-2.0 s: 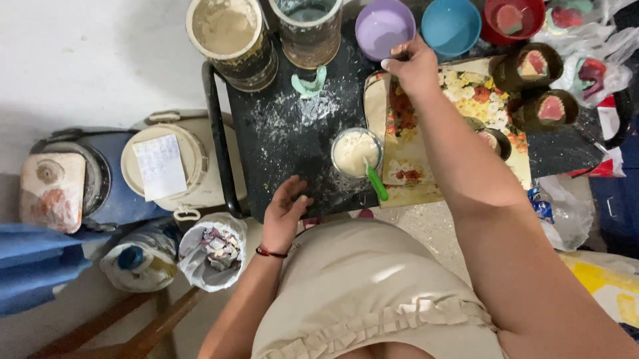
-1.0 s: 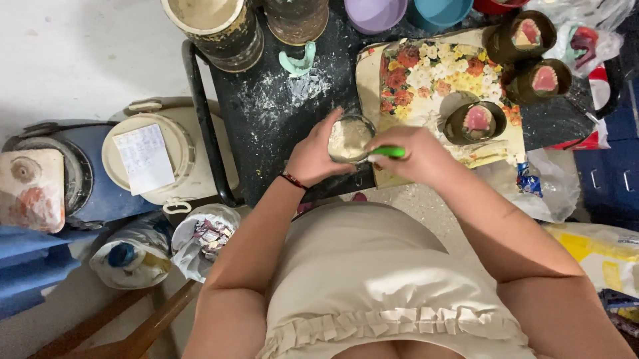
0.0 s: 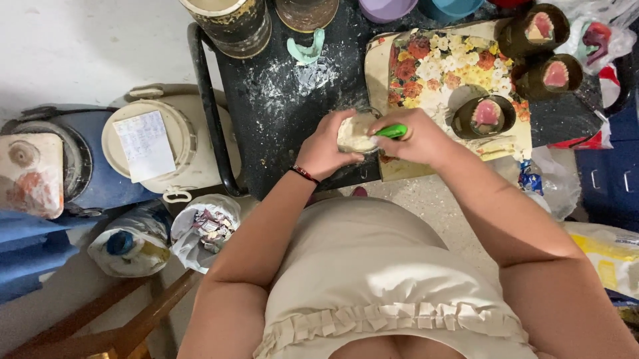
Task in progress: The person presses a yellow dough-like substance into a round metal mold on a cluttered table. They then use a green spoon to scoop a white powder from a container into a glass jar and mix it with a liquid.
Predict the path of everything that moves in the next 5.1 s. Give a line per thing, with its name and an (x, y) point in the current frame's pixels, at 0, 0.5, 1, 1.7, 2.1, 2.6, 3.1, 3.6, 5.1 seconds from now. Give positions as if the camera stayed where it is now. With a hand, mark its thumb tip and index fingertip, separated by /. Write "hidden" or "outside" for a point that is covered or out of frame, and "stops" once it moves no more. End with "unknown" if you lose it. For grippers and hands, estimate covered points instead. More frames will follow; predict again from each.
green-handled spatula: (386, 132) (387, 131) (381, 142) (376, 147) (376, 147) (376, 147) (376, 147) (376, 147) (374, 122)
purple plastic bowl: (386, 5) (386, 5) (386, 5) (399, 1) (396, 86) (393, 97) (395, 96) (402, 33) outside
left hand: (366, 157)/(354, 113) (365, 157)/(354, 110) (359, 159)/(353, 104) (330, 188)/(312, 140) (349, 182)/(330, 135) (348, 187)/(330, 140) (349, 190)/(331, 141) (337, 191)/(319, 144) (363, 161)/(345, 102)
right hand: (377, 140)/(369, 134) (379, 140)/(371, 133) (393, 143)/(363, 134) (400, 44)/(410, 41) (411, 124)/(416, 111) (409, 132)/(413, 120) (412, 131)/(417, 122) (406, 72)/(417, 67) (361, 131)/(350, 127)

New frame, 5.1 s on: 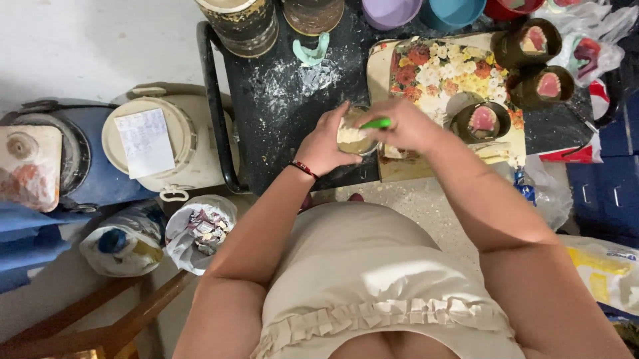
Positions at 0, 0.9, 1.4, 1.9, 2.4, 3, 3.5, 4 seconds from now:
green-handled spatula: (373, 124) (376, 146) stops
purple plastic bowl: (391, 8) (391, 8) (396, 2) (405, 88) (398, 96) (396, 98) (401, 38) (394, 1)
left hand: (362, 161)/(346, 104) (357, 159)/(350, 98) (331, 176)/(314, 132) (346, 181)/(331, 138) (348, 187)/(334, 144) (348, 189)/(332, 145) (339, 189)/(326, 146) (330, 178)/(316, 138)
right hand: (361, 131)/(351, 128) (398, 96)/(382, 84) (393, 45)/(402, 41) (417, 128)/(420, 113) (414, 132)/(416, 121) (416, 134)/(417, 124) (404, 74)/(418, 68) (401, 47)/(404, 21)

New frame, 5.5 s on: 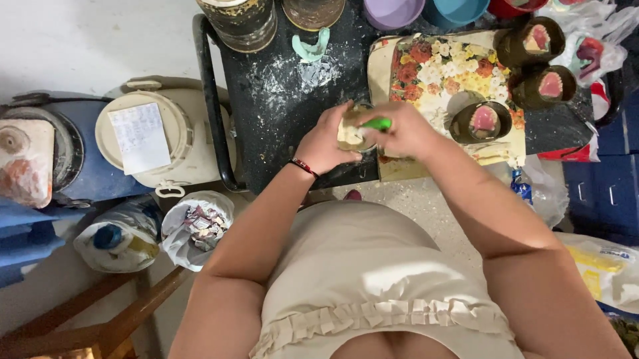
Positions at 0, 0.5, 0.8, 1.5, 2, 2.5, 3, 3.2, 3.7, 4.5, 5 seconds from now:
round mixing cup of yellow paste: (356, 129) (358, 129) (359, 126) (357, 128) (360, 128) (348, 119) (370, 127) (387, 124) (434, 142) (444, 114) (451, 104)
green-handled spatula: (374, 124) (375, 117) (382, 143) (386, 117) (358, 96) (378, 108) (396, 116) (415, 124) (463, 143) hidden hidden
left hand: (362, 159)/(349, 105) (363, 156)/(349, 106) (362, 154)/(352, 103) (347, 158)/(347, 94) (345, 111)/(364, 89) (328, 101)/(353, 85) (346, 104)/(367, 88) (364, 102)/(379, 83) (407, 128)/(426, 120) (419, 95)/(432, 89) (432, 79)/(447, 76)
right hand: (362, 132)/(354, 126) (360, 121)/(352, 115) (371, 153)/(363, 145) (400, 116)/(388, 106) (370, 76)/(373, 79) (426, 122)/(421, 130) (422, 122)/(433, 130) (424, 139)/(427, 152) (477, 150)/(494, 159) (512, 133)/(525, 138) (503, 108)/(510, 115)

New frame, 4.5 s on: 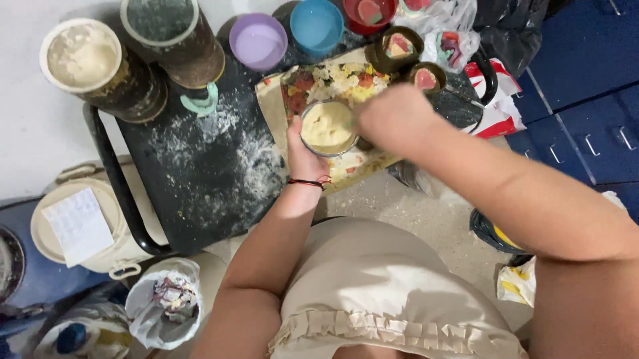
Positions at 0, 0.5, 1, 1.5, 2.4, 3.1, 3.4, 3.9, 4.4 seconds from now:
round mixing cup of yellow paste: (329, 128) (328, 118) (321, 120) (344, 117) (360, 126) (353, 126) (354, 123) (362, 128) (356, 126)
left hand: (297, 118)/(314, 109) (299, 102)/(318, 95) (291, 105)/(308, 99) (313, 105)/(332, 97) (329, 115)/(346, 105) (322, 119)/(334, 105) (323, 117)/(336, 105) (334, 115)/(347, 106) (329, 115)/(341, 104)
right hand: (375, 130)/(385, 132) (361, 110)/(366, 116) (356, 128)/(358, 136) (372, 95)/(383, 99) (387, 99)/(399, 108) (409, 100)/(417, 115) (404, 99)/(417, 108) (398, 104)/(406, 115) (399, 119)/(405, 131)

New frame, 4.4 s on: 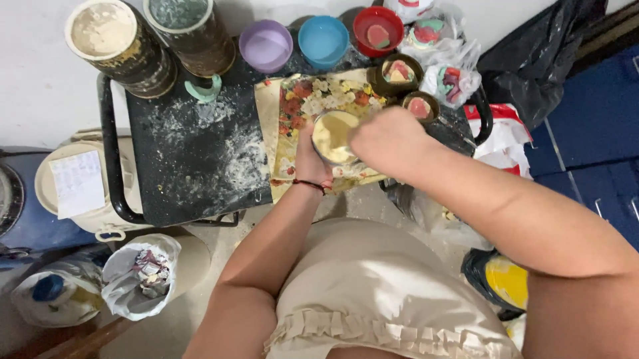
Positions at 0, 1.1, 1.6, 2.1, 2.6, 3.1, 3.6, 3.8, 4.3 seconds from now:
round mixing cup of yellow paste: (337, 138) (343, 139) (329, 131) (327, 128) (347, 134) (343, 129) (341, 129) (343, 130) (351, 135)
green-handled spatula: hidden (367, 133) (384, 123) (376, 125) (355, 112) (364, 126) (352, 141) hidden hidden
left hand: (312, 121)/(328, 114) (308, 120)/(341, 116) (291, 114)/(323, 109) (292, 108)/(321, 106) (329, 121)/(337, 104) (318, 116)/(322, 108) (316, 118)/(327, 102) (313, 121)/(327, 105) (323, 124)/(349, 117)
right hand: (369, 136)/(373, 148) (382, 134)/(369, 127) (416, 130)/(410, 119) (410, 129)/(404, 126) (386, 96)/(361, 95) (387, 135)/(398, 138) (374, 134)/(380, 142) (396, 119)/(398, 138) (396, 125)/(395, 137)

